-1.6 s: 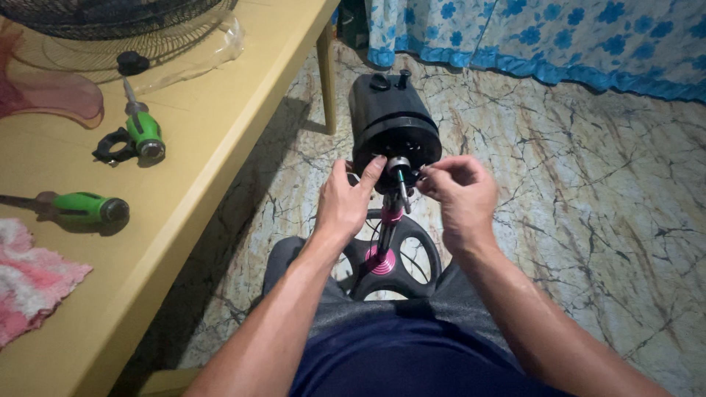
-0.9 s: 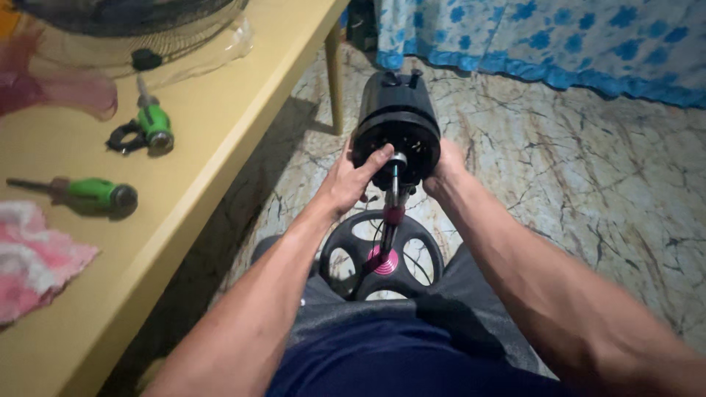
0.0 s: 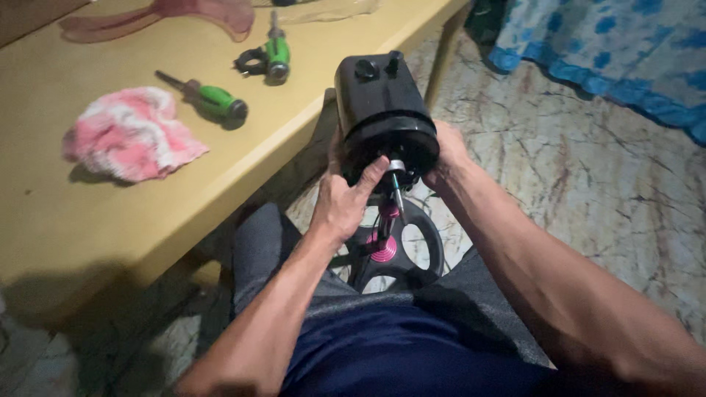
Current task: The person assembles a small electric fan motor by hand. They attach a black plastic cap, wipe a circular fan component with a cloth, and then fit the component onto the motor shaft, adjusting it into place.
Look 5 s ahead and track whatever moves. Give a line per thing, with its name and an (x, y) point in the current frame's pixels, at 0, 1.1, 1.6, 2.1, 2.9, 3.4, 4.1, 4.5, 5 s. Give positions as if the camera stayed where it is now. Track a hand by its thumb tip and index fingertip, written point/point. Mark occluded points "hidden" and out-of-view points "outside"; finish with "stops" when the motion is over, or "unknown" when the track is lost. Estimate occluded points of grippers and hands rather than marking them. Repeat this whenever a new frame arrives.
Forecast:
black fan motor on pedestal stand: (387, 138) (370, 137) (369, 132) (366, 124) (367, 128) (368, 130) (366, 134) (376, 133) (379, 129)
left hand: (386, 162)/(342, 123) (344, 151)/(328, 143) (338, 144)/(331, 132) (334, 136)/(325, 155) (333, 138)/(326, 148) (337, 140)/(329, 163) (343, 140)/(329, 130) (353, 138)/(337, 117) (358, 132)/(336, 107)
right hand: (415, 116)/(405, 118) (397, 131)/(392, 132) (400, 126)/(397, 131) (418, 130)/(411, 131) (418, 109)/(417, 108) (423, 116)/(418, 114) (423, 152)/(424, 144) (427, 151)/(427, 143) (425, 158)/(422, 154)

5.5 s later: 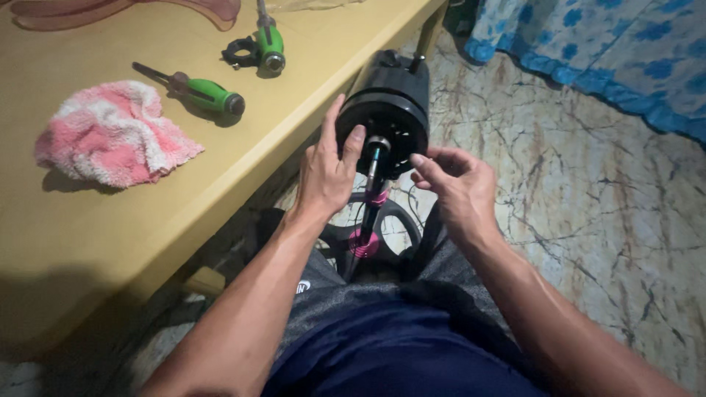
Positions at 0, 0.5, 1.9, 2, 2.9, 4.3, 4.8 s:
left hand: (359, 129)/(338, 95) (356, 131)/(336, 97) (374, 192)/(377, 202) (372, 188)/(389, 202) (381, 193)/(397, 181) (359, 130)/(342, 119) (364, 122)/(350, 103)
right hand: (415, 158)/(421, 153) (417, 156)/(420, 150) (395, 195)/(391, 185) (387, 202)/(385, 192) (389, 219)/(392, 201) (422, 161)/(422, 152) (434, 151)/(434, 136)

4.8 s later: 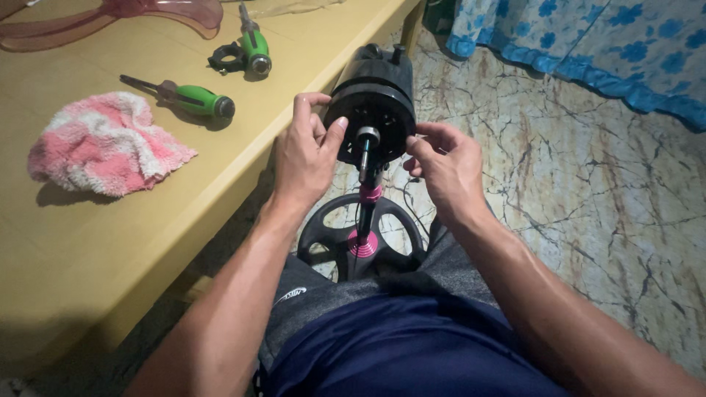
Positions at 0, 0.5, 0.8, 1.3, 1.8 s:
left hand: (341, 119)/(326, 102) (345, 122)/(334, 97) (343, 126)/(332, 96) (320, 138)/(304, 122) (319, 195)/(318, 192)
right hand: (413, 142)/(413, 127) (421, 134)/(417, 126) (422, 141)/(416, 131) (404, 176)/(398, 169) (385, 190)/(382, 191)

